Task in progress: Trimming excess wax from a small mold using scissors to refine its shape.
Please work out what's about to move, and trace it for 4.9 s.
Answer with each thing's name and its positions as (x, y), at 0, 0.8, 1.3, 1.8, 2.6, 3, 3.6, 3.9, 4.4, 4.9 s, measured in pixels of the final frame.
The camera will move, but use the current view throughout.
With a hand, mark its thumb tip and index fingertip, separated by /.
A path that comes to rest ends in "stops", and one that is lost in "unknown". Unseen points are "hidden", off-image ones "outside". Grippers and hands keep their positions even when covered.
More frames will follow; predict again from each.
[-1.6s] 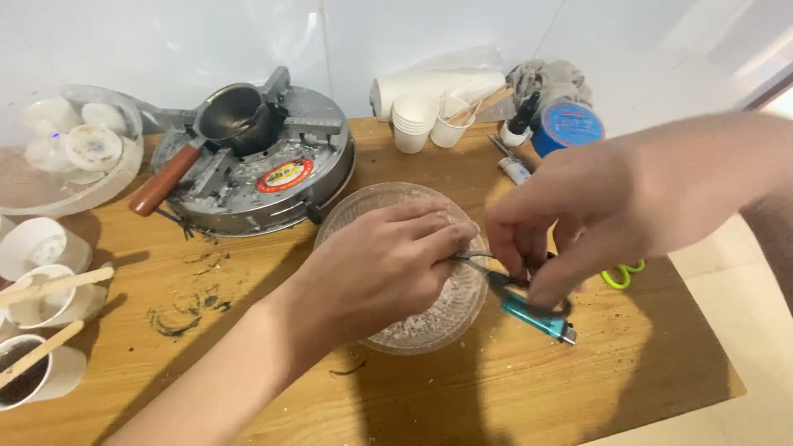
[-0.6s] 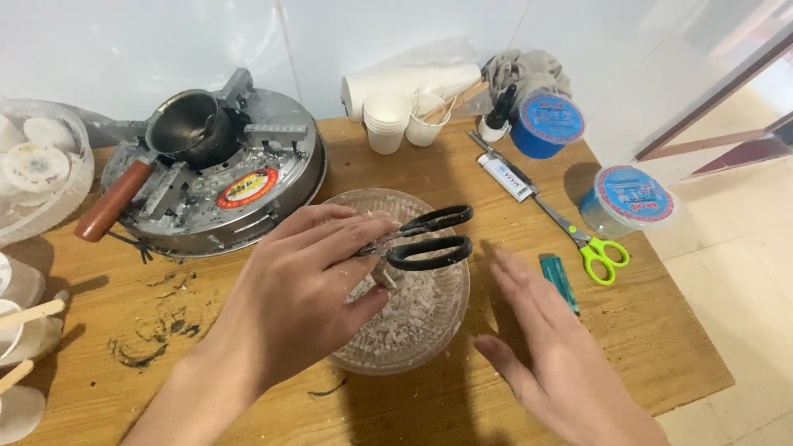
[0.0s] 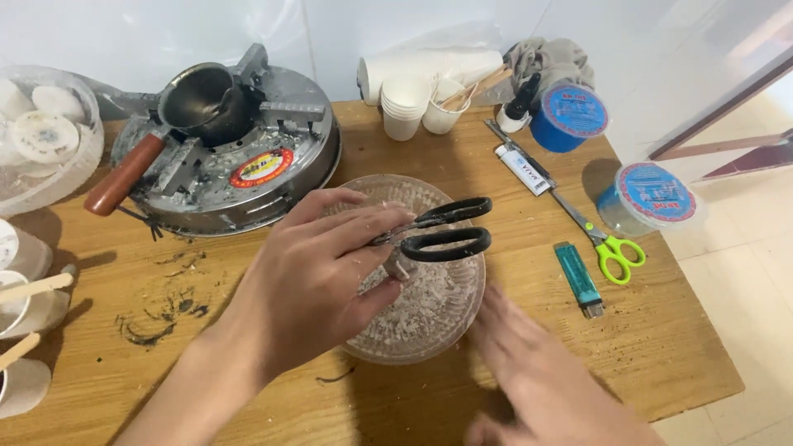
black-handled scissors: (424, 235) (428, 241) (425, 239) (418, 223) (381, 199) (381, 200) (366, 187) (361, 177) (369, 183) (373, 189)
small gray wax candle with wick: (398, 264) (399, 268) (396, 269) (393, 256) (376, 238) stops
left hand: (406, 270)/(402, 247) (410, 280)/(408, 247) (407, 277)/(404, 247) (400, 271)/(395, 234) (392, 252)/(363, 233) (391, 260)/(370, 224) (392, 265)/(366, 207) (390, 261)/(362, 207) (388, 261)/(362, 203) (394, 260)/(368, 206)
right hand: (471, 391)/(458, 323) outside/(358, 416) outside/(371, 438) (575, 317)/(433, 376) (436, 206)/(421, 203) (416, 212)/(401, 193) (420, 238)/(400, 185) (412, 231)/(393, 181) outside outside/(427, 420)

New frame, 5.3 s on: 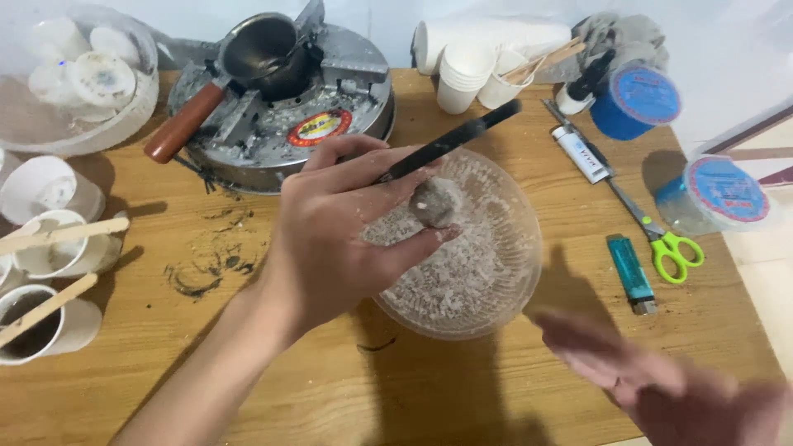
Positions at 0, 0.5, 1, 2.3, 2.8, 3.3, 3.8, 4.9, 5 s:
black-handled scissors: (436, 149) (428, 153) (429, 160) (430, 166) (431, 168) (437, 167) (432, 151) (495, 220) (495, 220)
left hand: (448, 232)/(427, 173) (453, 227)/(436, 170) (447, 230)/(434, 177) (449, 237)/(431, 193) (450, 239)/(431, 195) (447, 241)/(436, 188) (443, 250)/(436, 184) (441, 211)/(452, 214) (443, 208)/(457, 207)
right hand: (676, 362)/(564, 315) (543, 192)/(522, 131) (508, 129)/(474, 115) (540, 104)/(471, 110) (550, 110)/(506, 100) (529, 127)/(495, 106) (513, 155)/(489, 123) (525, 258)/(532, 144) (523, 260)/(529, 148)

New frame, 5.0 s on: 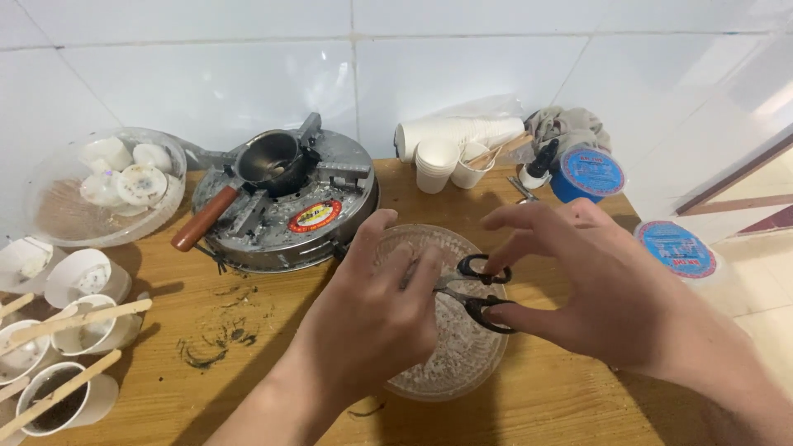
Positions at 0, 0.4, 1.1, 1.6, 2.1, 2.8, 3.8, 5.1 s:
black-handled scissors: (460, 287) (465, 296) (464, 292) (477, 256) (462, 317) (459, 308) (457, 320) (456, 330)
left hand: (413, 280)/(428, 277) (417, 286)/(419, 304) (432, 293)/(443, 276) (418, 320)/(404, 265) (416, 328)/(398, 279) (410, 325)/(390, 270) (403, 309)/(386, 277) (405, 311)/(394, 285)
right hand: (489, 320)/(484, 227) (490, 324)/(483, 236) (481, 313)/(490, 245) (476, 313)/(534, 249) (464, 365)/(518, 306) (459, 347)/(514, 304) (455, 355)/(515, 317) (446, 375)/(497, 327)

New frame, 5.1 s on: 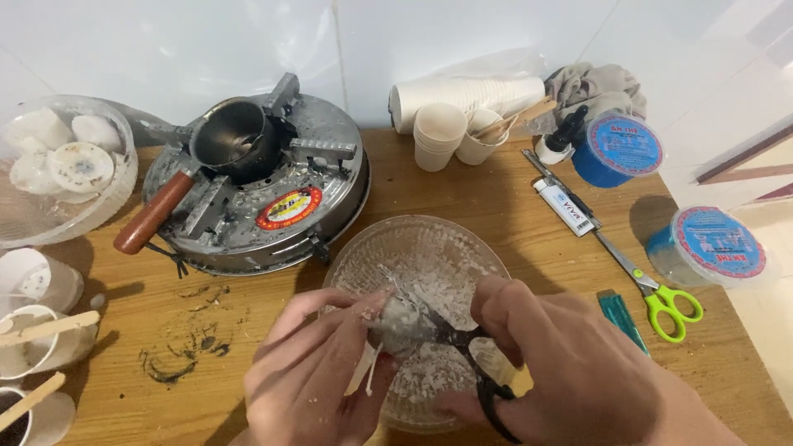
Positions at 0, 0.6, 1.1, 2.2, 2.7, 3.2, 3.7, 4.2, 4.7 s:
black-handled scissors: (456, 339) (464, 325) stops
small gray wax candle with wick: (399, 325) (391, 308) (399, 311) (395, 314) (396, 316) (402, 320) stops
left hand: (391, 344)/(379, 305) (402, 343)/(373, 280) (408, 362)/(388, 287) (395, 347)/(388, 319) (394, 347)/(385, 288) (396, 349)/(390, 290) (393, 347)/(388, 302) (387, 337)/(383, 288) (383, 338)/(384, 295)
right hand: (444, 392)/(505, 338) (453, 392)/(527, 327) (449, 389)/(514, 327) (453, 380)/(510, 334) (453, 374)/(514, 336) (456, 376)/(513, 334) (458, 379)/(511, 334) (456, 370)/(508, 333) (457, 370)/(508, 337)

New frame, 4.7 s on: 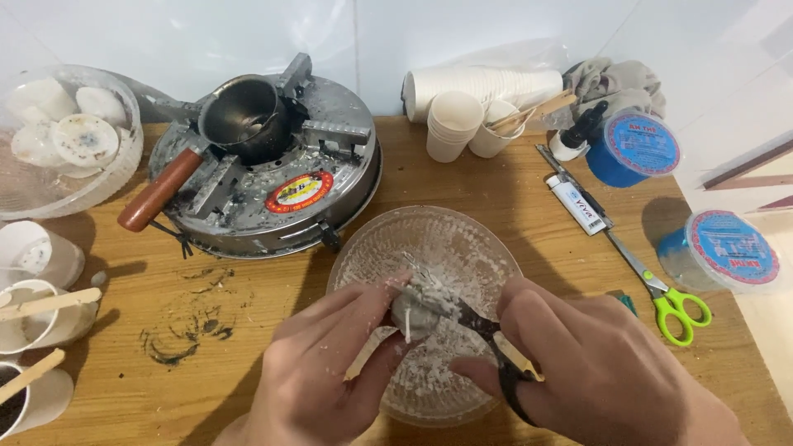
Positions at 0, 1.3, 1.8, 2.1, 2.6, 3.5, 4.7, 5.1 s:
black-handled scissors: (475, 322) (495, 310) (498, 299) (512, 311) (505, 303) (534, 310) (547, 265) (539, 284)
small gray wax candle with wick: (416, 312) (413, 301) (446, 318) (477, 307) (462, 304) (437, 269) (406, 272) (412, 266)
left hand: (397, 328)/(400, 285) (412, 345)/(402, 276) (452, 338)/(454, 284) (456, 329)/(459, 310) (443, 328)/(442, 309) (419, 278)/(413, 286) (414, 318)/(421, 257) (420, 312)/(424, 244)
right hand: (467, 364)/(521, 333) (481, 368)/(566, 325) (514, 332)/(555, 308) (521, 335)/(558, 307) (532, 333)/(554, 300) (590, 351)/(608, 314) (554, 326)/(603, 275) (519, 338)/(588, 299)

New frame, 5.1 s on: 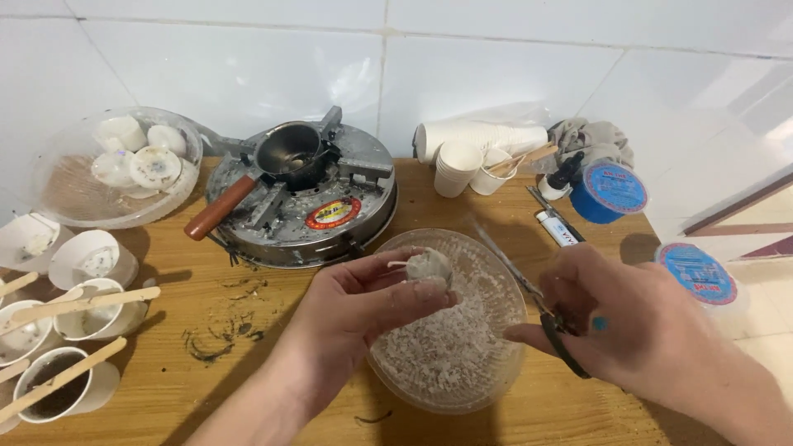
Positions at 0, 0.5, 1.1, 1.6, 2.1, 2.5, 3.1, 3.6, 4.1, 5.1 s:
black-handled scissors: (530, 292) (500, 287) (524, 317) (544, 325) (540, 318) (517, 276) (468, 298) (468, 279) (467, 281) (476, 300)
small gray wax candle with wick: (429, 270) (490, 318) (493, 275) (521, 286) (523, 286) (444, 271) (442, 320) (443, 315) (446, 319) (419, 289)
left hand: (437, 302)/(437, 256) (492, 354)/(503, 303) (505, 304)/(513, 273) (526, 331)/(533, 260) (521, 334)/(529, 260) (450, 314)/(452, 244) (447, 356)/(446, 294) (453, 343)/(452, 311) (450, 351)/(451, 304) (428, 314)/(415, 274)
right hand: (515, 339)/(570, 303) (512, 331)/(542, 298) (536, 342)/(509, 297) (564, 332)/(547, 301) (557, 348)/(488, 299) (522, 320)/(569, 273) (510, 304)/(518, 269) (522, 260)/(519, 253) (517, 256)/(511, 257) (500, 326)/(519, 282)

